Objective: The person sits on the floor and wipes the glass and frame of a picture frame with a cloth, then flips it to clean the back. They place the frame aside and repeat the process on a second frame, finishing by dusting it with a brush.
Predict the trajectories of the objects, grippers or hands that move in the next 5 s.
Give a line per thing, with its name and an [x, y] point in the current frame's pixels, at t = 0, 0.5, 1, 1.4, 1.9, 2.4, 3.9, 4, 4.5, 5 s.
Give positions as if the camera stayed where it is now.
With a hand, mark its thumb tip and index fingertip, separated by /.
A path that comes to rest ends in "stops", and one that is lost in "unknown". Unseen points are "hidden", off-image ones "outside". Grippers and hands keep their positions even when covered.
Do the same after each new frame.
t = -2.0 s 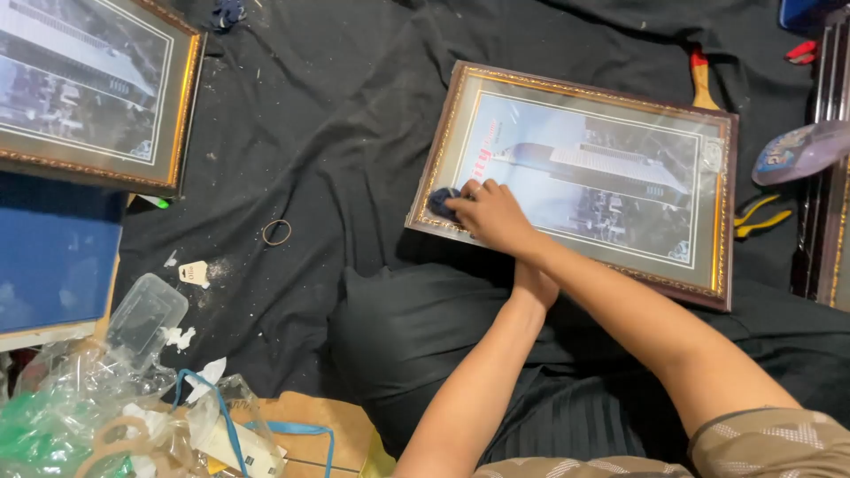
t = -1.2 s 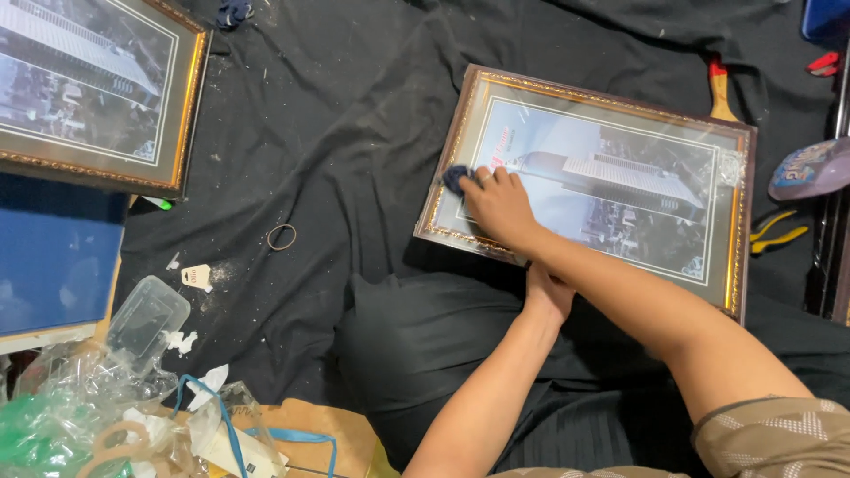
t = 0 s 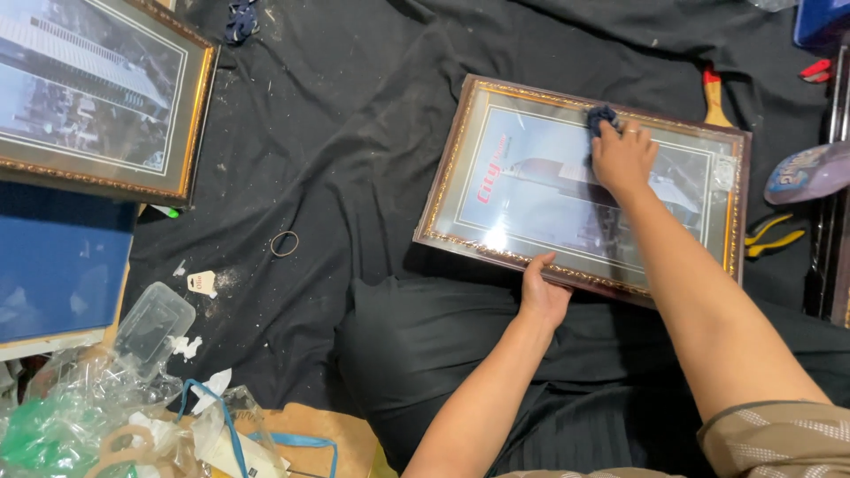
dark navy wiping cloth: [600, 119] [680, 140] [496, 112] [496, 149] [674, 186] [607, 188] [576, 216] [549, 212] [441, 216] [567, 254]
left hand: [554, 253]/[558, 250] [554, 252]/[555, 250] [553, 259]/[553, 264] [552, 258]/[560, 256] [554, 254]/[556, 253] [555, 253]/[557, 250] [499, 245]/[541, 241] [495, 247]/[539, 241] [487, 246]/[535, 236] [498, 245]/[544, 240]
right hand: [596, 140]/[603, 126] [663, 154]/[673, 152] [491, 132]/[494, 120] [498, 170]/[498, 155] [674, 206]/[677, 193] [599, 206]/[606, 199] [590, 238]/[578, 220] [564, 229]/[550, 215] [458, 226]/[442, 220] [589, 266]/[574, 259]

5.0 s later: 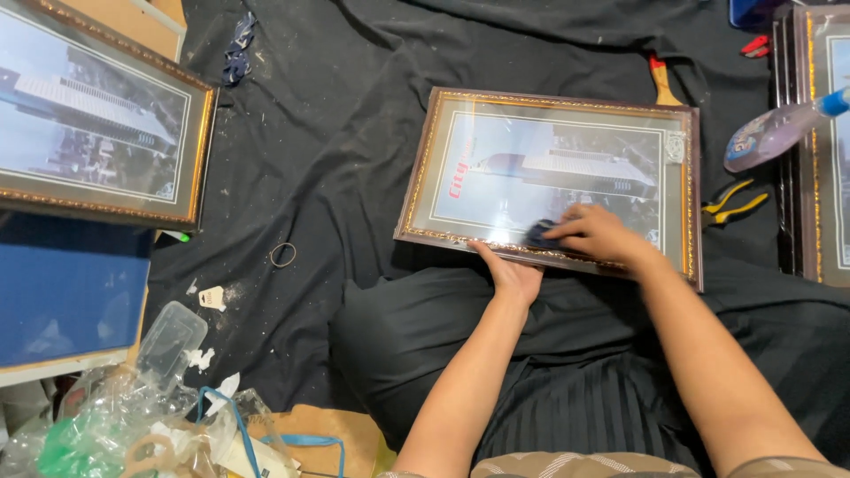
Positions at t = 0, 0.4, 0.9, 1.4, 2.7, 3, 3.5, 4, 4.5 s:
brown and gold picture frame: [555, 185] [556, 183] [549, 184] [554, 185] [543, 185] stops
dark navy wiping cloth: [541, 235] [600, 242] [475, 228] [454, 225] [430, 207] [460, 198] [624, 171] [418, 191] [519, 154]
left hand: [465, 226]/[514, 222] [465, 230]/[510, 227] [459, 229]/[504, 218] [458, 234]/[506, 223] [480, 227]/[512, 223] [481, 226]/[509, 225] [484, 237]/[507, 236] [480, 235]/[508, 240] [476, 228]/[506, 237]
right hand: [562, 244]/[547, 239] [614, 245]/[603, 239] [492, 231]/[480, 226] [474, 236]/[459, 230] [449, 212]/[432, 211] [477, 209]/[461, 200] [627, 190]/[624, 176] [428, 204]/[417, 193] [528, 170]/[521, 158]

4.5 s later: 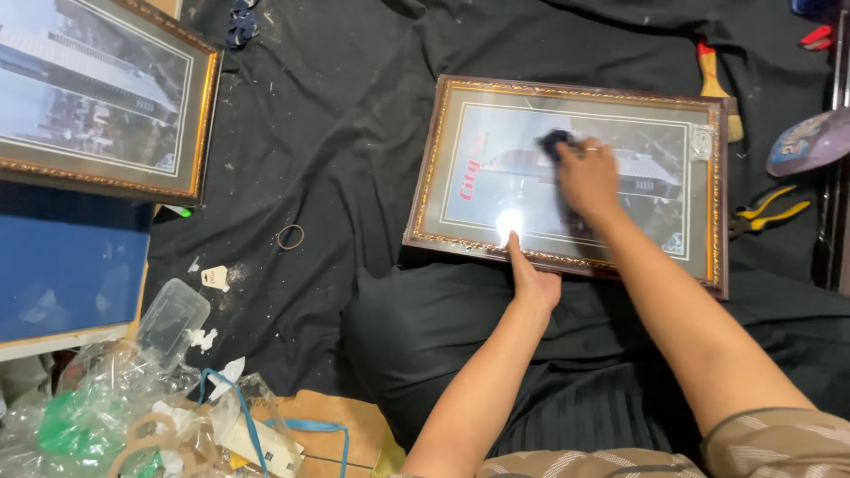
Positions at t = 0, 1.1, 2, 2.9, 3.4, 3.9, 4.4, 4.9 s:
dark navy wiping cloth: [556, 143] [460, 123] [602, 100] [443, 157] [452, 224] [518, 84] [513, 178] [530, 160]
right hand: [565, 162]/[558, 148] [468, 140]/[463, 126] [592, 121]/[603, 104] [453, 178]/[439, 156] [471, 234]/[452, 226] [517, 108]/[522, 87] [530, 199]/[512, 182] [547, 179]/[534, 164]

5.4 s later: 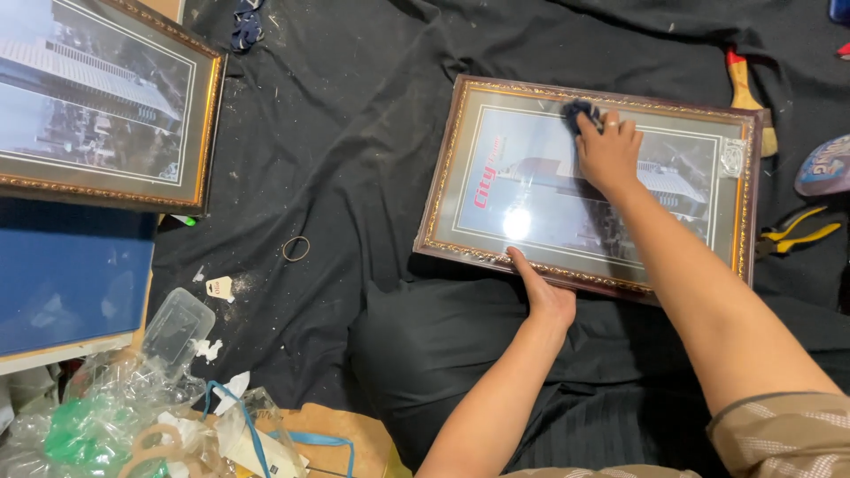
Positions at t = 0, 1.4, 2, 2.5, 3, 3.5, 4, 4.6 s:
dark navy wiping cloth: [582, 116] [615, 111] [598, 243] [627, 180] [642, 121] [641, 212] [649, 191] [664, 111]
right hand: [580, 138]/[580, 120] [608, 133]/[616, 116] [602, 268]/[602, 246] [626, 203]/[632, 185] [630, 141]/[643, 124] [632, 239]/[642, 216] [641, 213]/[655, 195] [651, 130]/[670, 115]

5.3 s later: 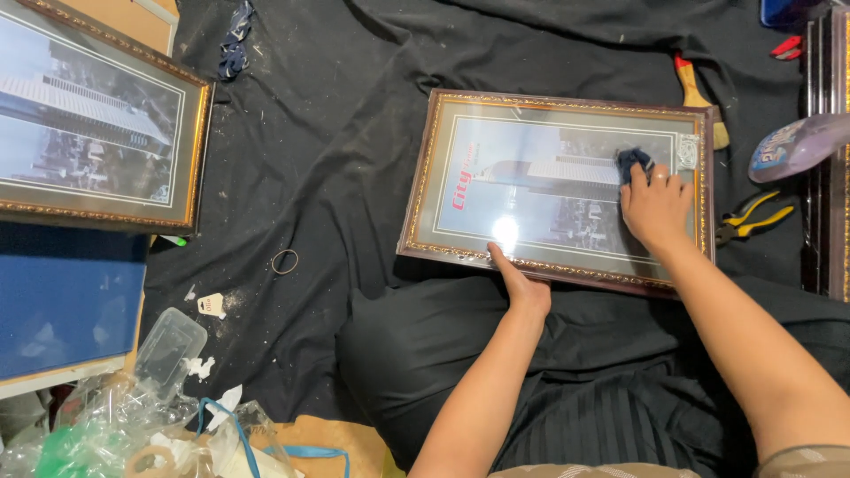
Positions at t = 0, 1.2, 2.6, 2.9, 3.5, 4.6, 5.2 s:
dark navy wiping cloth: [634, 163] [647, 177] [637, 214] [632, 215] [497, 230] [563, 226] [517, 261]
left hand: [490, 245]/[520, 234] [491, 244]/[518, 238] [485, 242]/[514, 250] [484, 240]/[515, 244] [489, 240]/[528, 236] [490, 236]/[529, 238] [496, 249]/[529, 252]
right hand: [626, 185]/[638, 166] [645, 196]/[654, 178] [630, 239]/[643, 218] [626, 238]/[636, 218] [509, 249]/[499, 232] [580, 240]/[570, 228] [533, 279]/[521, 264]

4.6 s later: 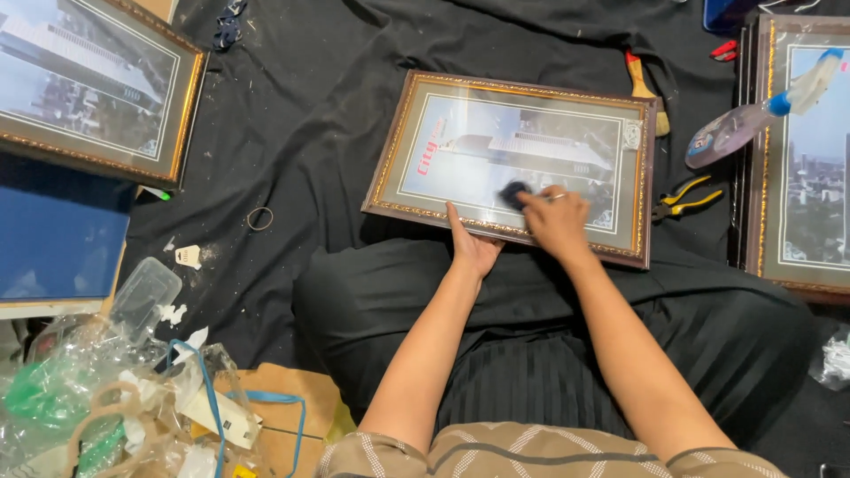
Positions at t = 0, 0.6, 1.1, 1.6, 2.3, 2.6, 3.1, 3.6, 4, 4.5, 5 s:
dark navy wiping cloth: [514, 195] [469, 223] [563, 184] [506, 198] [468, 185] [553, 177] [562, 183] [566, 194] [547, 197] [521, 181] [464, 168]
left hand: [443, 196]/[484, 206] [451, 211]/[485, 221] [485, 241]/[449, 242] [537, 231]/[527, 209] [467, 194]/[454, 185] [549, 191]/[537, 183] [547, 183]/[528, 174] [551, 168]/[540, 164] [544, 204]/[536, 190] [541, 208]/[528, 184] [471, 164]/[458, 146]
right hand: [528, 209]/[520, 197] [482, 240]/[472, 226] [566, 204]/[564, 191] [606, 204]/[604, 187] [634, 200]/[653, 190] [583, 189]/[578, 177] [590, 182]/[583, 170] [612, 177]/[605, 179] [644, 181]/[653, 175] [629, 187]/[650, 182] [620, 190]/[650, 183]

